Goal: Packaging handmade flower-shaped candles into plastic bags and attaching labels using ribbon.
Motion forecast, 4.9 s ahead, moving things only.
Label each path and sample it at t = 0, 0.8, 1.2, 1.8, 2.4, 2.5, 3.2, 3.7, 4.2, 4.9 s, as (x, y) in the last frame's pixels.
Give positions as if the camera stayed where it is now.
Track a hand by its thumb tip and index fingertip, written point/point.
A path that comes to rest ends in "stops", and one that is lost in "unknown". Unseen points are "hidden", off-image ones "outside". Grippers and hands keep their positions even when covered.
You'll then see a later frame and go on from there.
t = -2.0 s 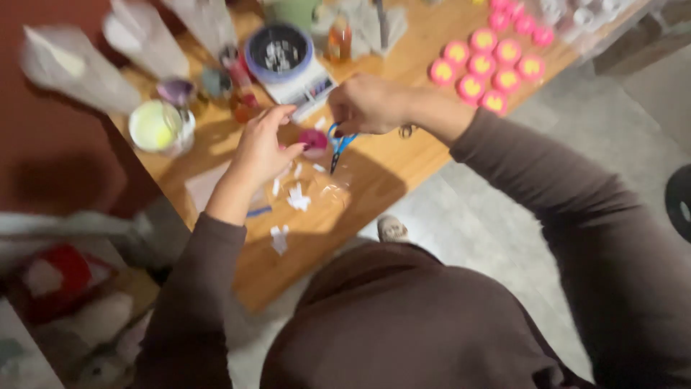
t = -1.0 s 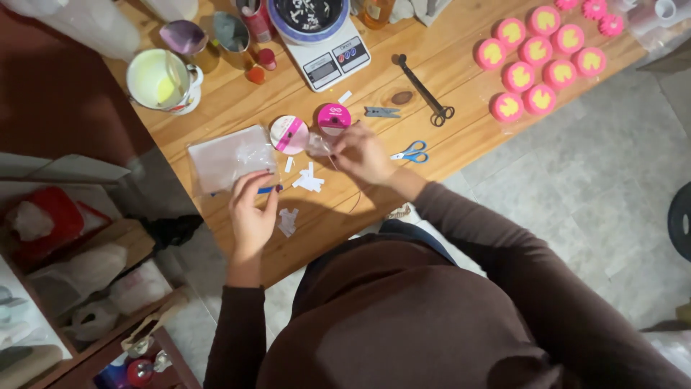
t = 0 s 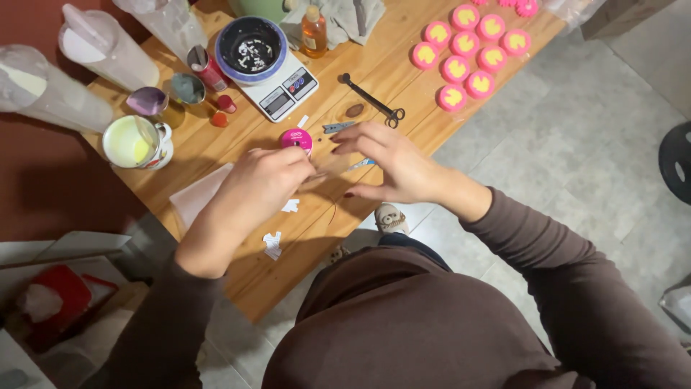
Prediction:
small clear plastic bag: (329, 171) (396, 165) (466, 67) outside outside outside outside outside outside outside
left hand: (314, 181)/(303, 179) (309, 182)/(318, 182) (353, 156)/(360, 158) (447, 56)/(444, 56) (467, 0)/outside outside (452, 9)/outside (465, 1)/outside (464, 17)/(463, 9) (461, 34)/(455, 13)
right hand: (350, 191)/(342, 154) (350, 196)/(345, 185) (378, 161)/(373, 160) (464, 78)/(460, 68) (477, 24)/(477, 22) (474, 31)/(474, 30) (491, 47)/(485, 44) (496, 51)/(491, 50) (508, 56)/(499, 53) (487, 23)/(482, 26)

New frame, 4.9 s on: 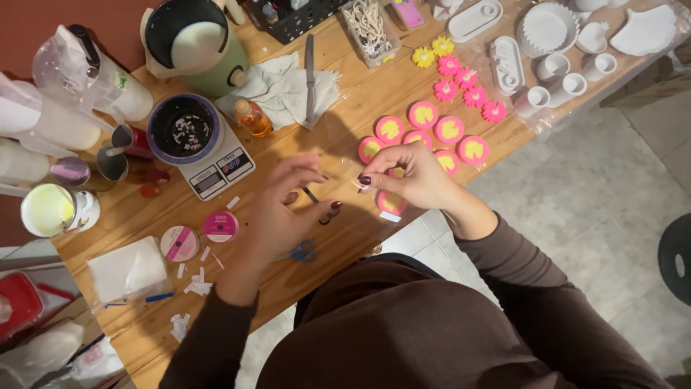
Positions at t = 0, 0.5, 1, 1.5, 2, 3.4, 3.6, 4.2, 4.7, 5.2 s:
small blue-handled scissors: (300, 252) (300, 252) (300, 252) (300, 252) (300, 252) (300, 252) (300, 252) (300, 252) (300, 252) (320, 244)
small clear plastic bag: (351, 192) (347, 196) (348, 196) (336, 182) (311, 198) (216, 270) (184, 291) (182, 280) (215, 263) (272, 270)
pink flower-shaped candle: (446, 91) (446, 91) (446, 91) (442, 94) (341, 128) (207, 276) (194, 292) (202, 290) (224, 272) (284, 283)
left hand: (330, 202)/(322, 183) (324, 197)/(324, 191) (324, 198)/(327, 189) (316, 184)/(313, 181) (301, 184)/(301, 175) (179, 247)/(200, 234) (148, 254)/(175, 242) (110, 269)/(135, 254) (183, 259)/(217, 240) (262, 270)/(274, 266)
right hand: (366, 182)/(364, 182) (368, 180)/(361, 172) (400, 137)/(385, 120) (437, 104)/(449, 81) (357, 125)/(355, 106) (209, 275)/(204, 258) (187, 300)/(166, 286) (217, 275)/(212, 264) (230, 241)/(231, 235) (330, 252)/(324, 247)

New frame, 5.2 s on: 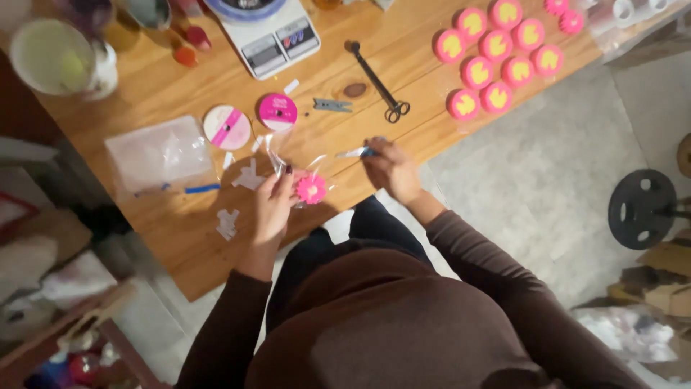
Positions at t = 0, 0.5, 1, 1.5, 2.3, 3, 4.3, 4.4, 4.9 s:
small blue-handled scissors: (362, 151) (390, 130) stops
small clear plastic bag: (299, 173) (340, 169) (339, 165) (338, 164) (336, 163) (339, 156) (342, 163) (342, 163) (337, 148)
pink flower-shaped candle: (311, 189) (340, 178) (338, 177) (337, 176) (334, 174) (340, 168) stops
left hand: (288, 170)/(300, 169) (325, 170)/(327, 165) (334, 143)/(332, 131) (334, 141)/(333, 124) (335, 139)/(332, 137) (332, 147)/(333, 133) (332, 154)/(331, 147) (330, 149)/(331, 144) (320, 154)/(316, 138)
right hand: (368, 163)/(366, 156) (351, 157)/(347, 154) (344, 159)/(341, 159) (346, 153)/(340, 155) (344, 152)/(338, 153) (346, 151)/(345, 146) (342, 136)/(329, 133) (349, 136)/(334, 123) (346, 143)/(337, 149)

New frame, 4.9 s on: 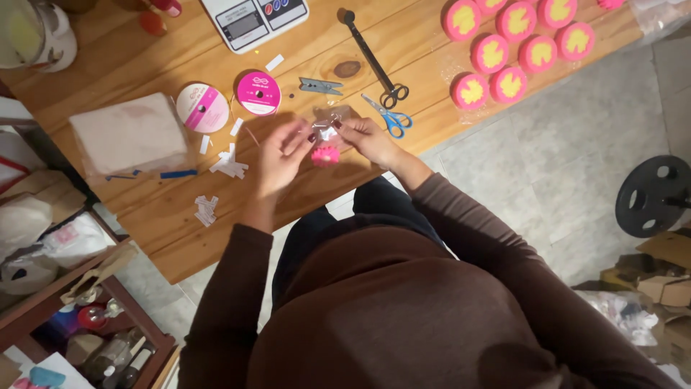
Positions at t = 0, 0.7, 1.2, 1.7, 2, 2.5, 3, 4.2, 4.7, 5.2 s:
small clear plastic bag: (327, 134) (323, 142) (312, 139) (312, 139) (320, 146) (311, 148) (321, 143) stops
pink flower-shaped candle: (325, 155) (326, 161) (318, 161) (318, 161) (319, 167) (313, 168) (319, 160) stops
left hand: (307, 140)/(303, 122) (309, 138)/(320, 138) (216, 163)/(214, 155) (247, 170)/(247, 165) (299, 144)/(293, 139) (297, 153)/(297, 136) (308, 151)/(313, 135) (317, 150)/(321, 133) (315, 144)/(319, 135) (318, 145)/(324, 138)
right hand: (337, 129)/(327, 134) (337, 140)/(337, 136) (358, 137)/(358, 129) (333, 112)/(331, 104) (331, 137)/(337, 132) (328, 144)/(325, 139) (329, 144)/(330, 139) (339, 139)/(335, 132) (331, 141)/(327, 140) (336, 144)/(329, 138)

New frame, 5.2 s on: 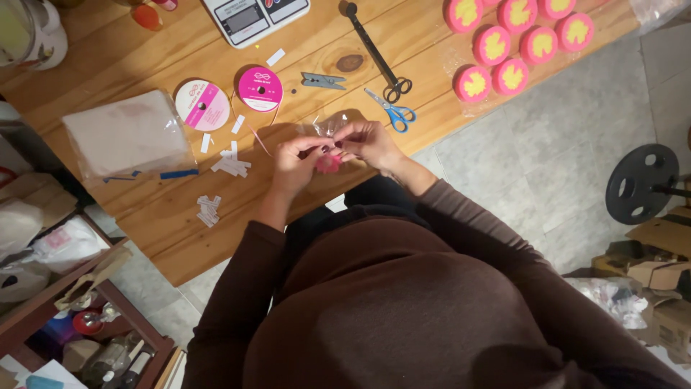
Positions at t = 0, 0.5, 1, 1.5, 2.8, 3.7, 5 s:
small clear plastic bag: (329, 143) (330, 145) (323, 142) (331, 135) (321, 122) (321, 122) (322, 149)
pink flower-shaped candle: (328, 161) (332, 161) (328, 156) (334, 152) (320, 138) (320, 138) (325, 163)
grey clothespin: (323, 81) (323, 81) (365, 105) (329, 137) (326, 113) (326, 113) (323, 143)
thin pink ribbon piece: (261, 143) (261, 143) (261, 143) (261, 143) (280, 175) (316, 61) (330, 131)
left hand: (325, 147)/(331, 139) (326, 152)/(333, 142) (319, 152)/(326, 134) (326, 151)/(333, 131) (267, 172)/(269, 169) (304, 79)/(294, 80) (313, 135)/(318, 133)
right hand: (342, 145)/(336, 140) (343, 138)/(342, 122) (383, 105)/(380, 103) (346, 134)/(341, 135) (285, 178)/(286, 173) (340, 59)/(344, 54) (344, 134)/(337, 131)

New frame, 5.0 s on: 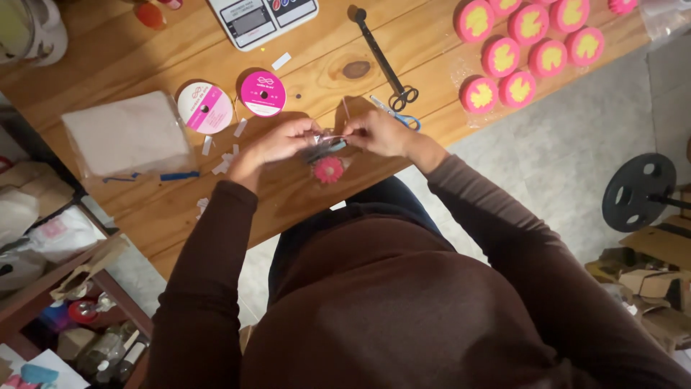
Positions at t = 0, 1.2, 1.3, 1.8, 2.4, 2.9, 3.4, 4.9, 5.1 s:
small clear plastic bag: (326, 155) (322, 150) (318, 150) (311, 148) (312, 143) (312, 143) (316, 143) (324, 146) (324, 148)
pink flower-shaped candle: (328, 169) (322, 166) (319, 165) (319, 163) (316, 159) (316, 159) (322, 158) (327, 162) (327, 164)
grey clothespin: (327, 148) (321, 150) (321, 145) (314, 137) (314, 135) (314, 135) (323, 134) (333, 134) (329, 135)
thin pink ribbon piece: (335, 136) (308, 161) (307, 159) (305, 152) (329, 141) (311, 143) (317, 140) (320, 142) (322, 146)
left hand: (317, 140)/(323, 138) (301, 163)/(305, 163) (298, 160)/(302, 159) (302, 151)/(307, 142) (300, 143)/(298, 141) (292, 140)/(284, 142) (307, 147)/(305, 130) (311, 141)/(308, 138) (320, 149)/(320, 141)
right hand: (349, 142)/(343, 138) (343, 141)/(333, 143) (351, 136)/(336, 143) (340, 137)/(332, 140) (343, 143)/(345, 145) (333, 142)/(342, 137) (333, 138)/(332, 130) (334, 157)/(339, 153) (327, 150)/(326, 147)

